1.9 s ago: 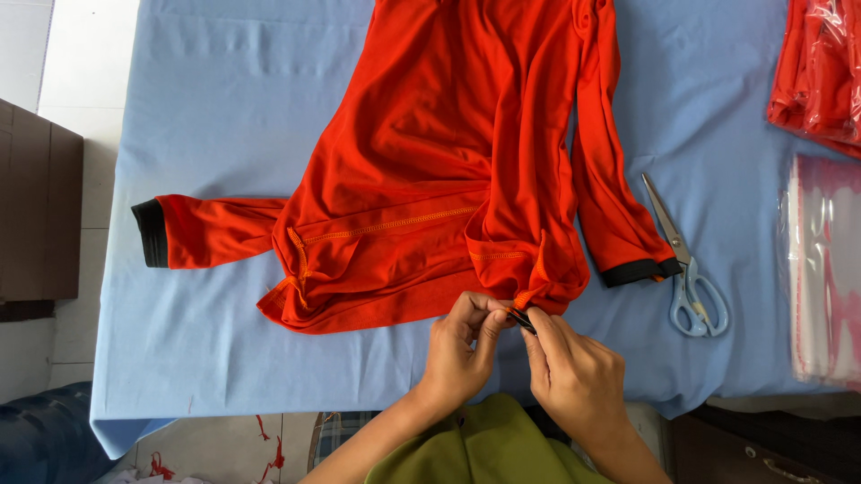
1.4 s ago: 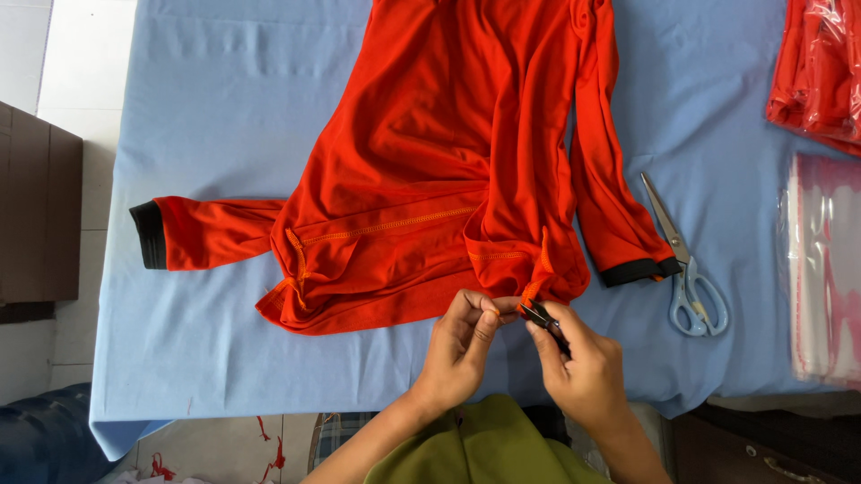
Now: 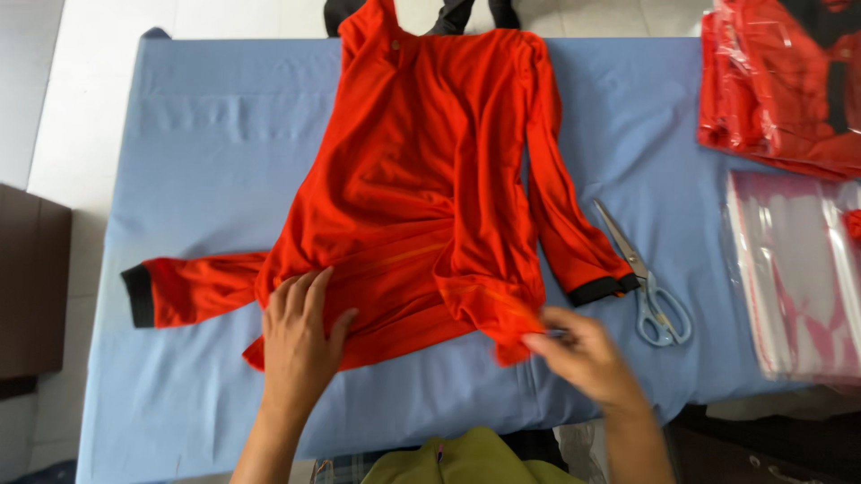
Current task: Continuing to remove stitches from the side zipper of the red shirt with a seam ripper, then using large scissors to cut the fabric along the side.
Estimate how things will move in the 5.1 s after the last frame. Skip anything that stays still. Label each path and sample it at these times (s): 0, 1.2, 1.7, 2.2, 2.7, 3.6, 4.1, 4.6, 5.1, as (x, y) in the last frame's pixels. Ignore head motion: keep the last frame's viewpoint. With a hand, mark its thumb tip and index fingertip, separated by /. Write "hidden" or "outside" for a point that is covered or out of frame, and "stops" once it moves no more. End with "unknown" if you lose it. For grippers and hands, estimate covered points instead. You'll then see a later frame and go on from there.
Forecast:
red long-sleeved shirt: (424, 195) (475, 216) (455, 212) (441, 205) (449, 212) (430, 188) (438, 186) (451, 186) (451, 186)
small dark blue thread snips: (560, 335) hidden (436, 157) (706, 239) (701, 261) hidden hidden hidden hidden
left hand: (349, 319)/(327, 284) (415, 473)/(380, 480) (439, 446)/(443, 404) (457, 452)/(458, 410) (254, 321)/(230, 308) (255, 284)/(238, 278) (156, 426)/(162, 462) outside (230, 392)/(238, 376)
right hand: (544, 346)/(542, 332) outside (414, 178)/(416, 153) (690, 248)/(703, 227) (689, 286)/(688, 274) (262, 275)/(251, 259) (258, 272)/(257, 270) (298, 444)/(288, 467) (273, 386)/(254, 384)

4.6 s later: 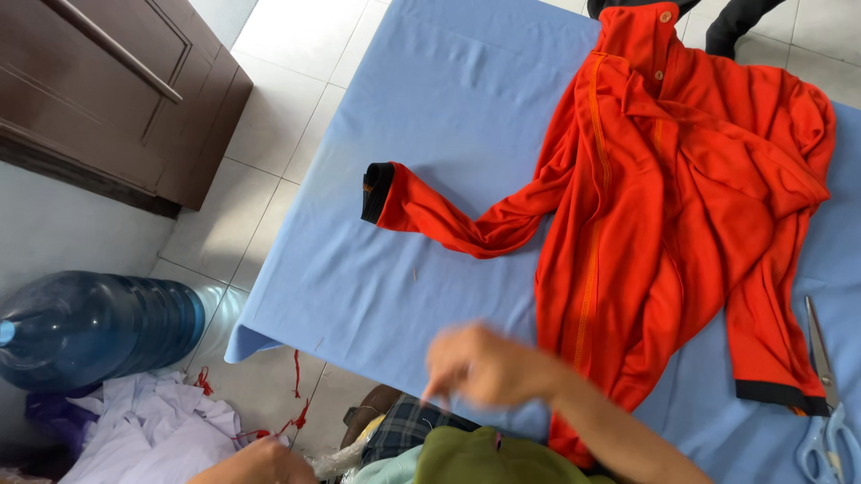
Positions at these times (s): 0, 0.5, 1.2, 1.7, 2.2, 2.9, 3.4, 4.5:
red long-sleeved shirt: (666, 215) (666, 215) (666, 215) (711, 227) (688, 225) (683, 221) (685, 224) (688, 230)
large scissors with light blue handles: (831, 401) (831, 401) (831, 401) (837, 442) (726, 403) outside outside outside
left hand: outside (439, 317)/(450, 306) (577, 379)/(551, 358) (617, 402)/(611, 421) (674, 441)/(672, 379) (682, 433)/(682, 381) (682, 441)/(689, 387) (662, 465)/(676, 394)
right hand: (448, 387)/(436, 403) (420, 320)/(405, 309) outside outside (660, 476)/(684, 445) outside outside outside

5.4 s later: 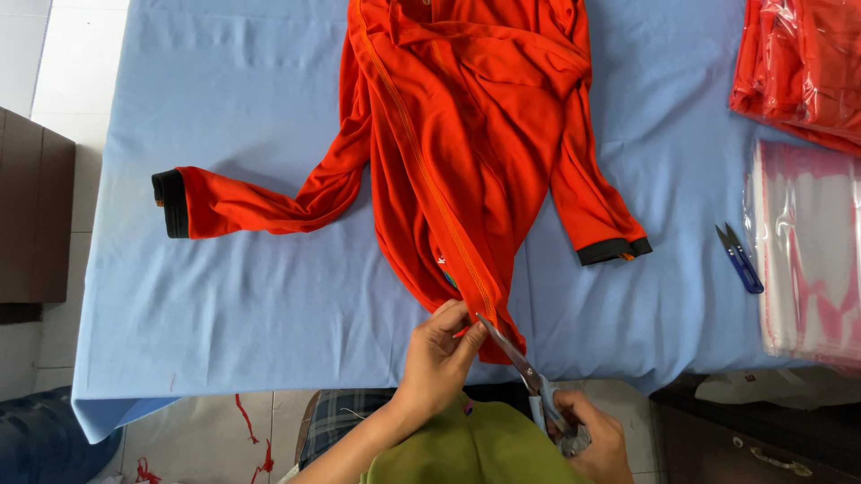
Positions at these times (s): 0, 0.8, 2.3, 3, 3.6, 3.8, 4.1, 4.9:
large scissors with light blue handles: (535, 384) (535, 386) (521, 378) (517, 378) (511, 362) (512, 359) (511, 364) (508, 346)
left hand: (486, 331)/(498, 325) (493, 340)/(501, 323) (480, 335)/(489, 338) (472, 320)/(484, 324) (473, 330)/(478, 334) (469, 328)/(482, 328) (459, 307)/(458, 334) (459, 310)/(463, 320)
right hand: (543, 437)/(549, 425) (531, 448)/(550, 436) (537, 425)/(542, 425) (542, 421)/(536, 426) (535, 416)/(529, 412) (518, 415)/(529, 412) (539, 411)/(528, 411) (505, 396)/(520, 400)

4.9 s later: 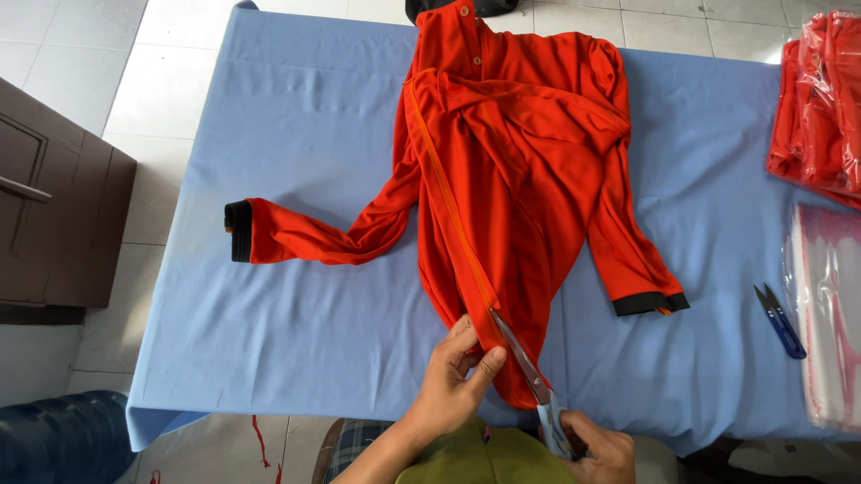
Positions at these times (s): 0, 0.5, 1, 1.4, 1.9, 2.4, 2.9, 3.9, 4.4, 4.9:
large scissors with light blue handles: (542, 391) (534, 391) (533, 386) (529, 389) (527, 382) (526, 382) (525, 390) (522, 380) stops
left hand: (504, 353)/(506, 363) (499, 344)/(508, 352) (497, 346)/(503, 349) (490, 331)/(491, 352) (491, 342)/(495, 353) (490, 344)/(492, 356) (483, 329)/(476, 352) (477, 332)/(482, 351) (475, 338)/(486, 344) (477, 340)/(490, 334)
right hand: (538, 442)/(553, 448) (558, 441)/(552, 448) (529, 434)/(543, 442) (512, 441)/(542, 441) (511, 431)/(537, 437) (516, 432)/(539, 438) (504, 439)/(532, 442) (507, 429)/(526, 440) (495, 433)/(526, 429) (505, 423)/(529, 432)

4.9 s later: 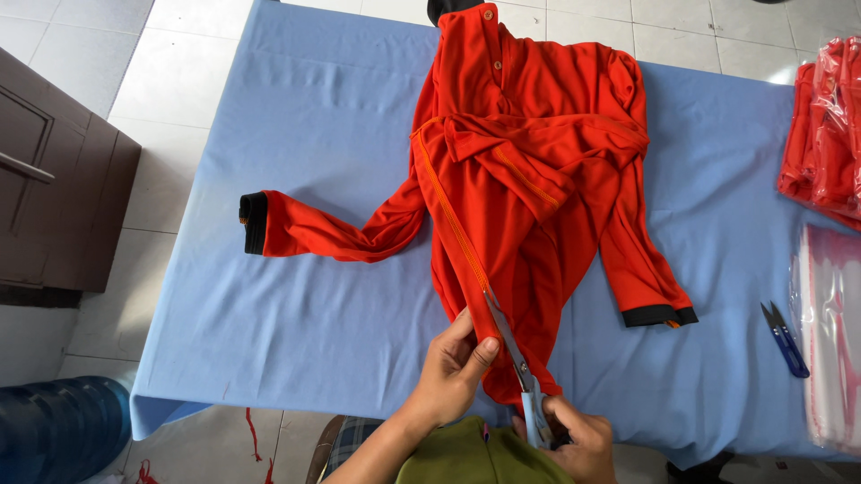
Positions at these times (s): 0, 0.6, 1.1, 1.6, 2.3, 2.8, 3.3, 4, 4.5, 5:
left hand: (496, 344)/(508, 339) (492, 338)/(502, 348) (491, 341)/(508, 332) (495, 345)/(508, 351) (486, 328)/(482, 347) (491, 340)/(504, 335) (491, 342)/(502, 338) (484, 334)/(497, 341) (487, 335)/(502, 333) (481, 329)/(479, 352)
right hand: (515, 428)/(539, 438) (504, 438)/(532, 432) (506, 441)/(532, 431) (510, 435)/(532, 432) (504, 442)/(529, 432) (502, 434)/(526, 423) (512, 422)/(529, 429) (499, 431)/(524, 426) (508, 421)/(527, 425) (495, 436)/(525, 429)

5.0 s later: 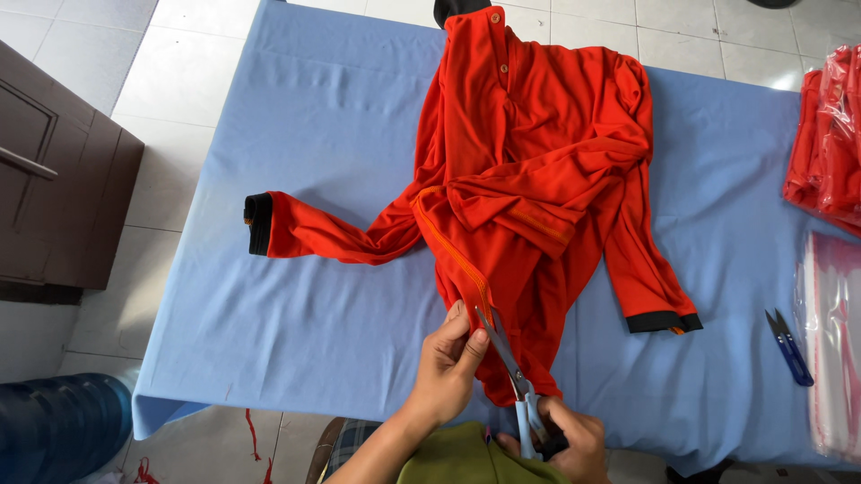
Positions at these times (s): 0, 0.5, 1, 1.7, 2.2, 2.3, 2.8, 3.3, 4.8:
left hand: (486, 334)/(483, 356) (489, 343)/(502, 339) (481, 330)/(483, 351) (487, 341)/(498, 345) (484, 333)/(490, 348) (478, 328)/(490, 328) (485, 343)/(500, 337) (485, 344)/(498, 341) (485, 344)/(490, 353)
right hand: (498, 440)/(528, 434) (506, 428)/(533, 429) (501, 437)/(528, 430) (502, 434)/(530, 426) (509, 423)/(527, 431) (504, 429)/(529, 435) (494, 431)/(528, 422) (500, 437)/(530, 428) (512, 417)/(540, 431)

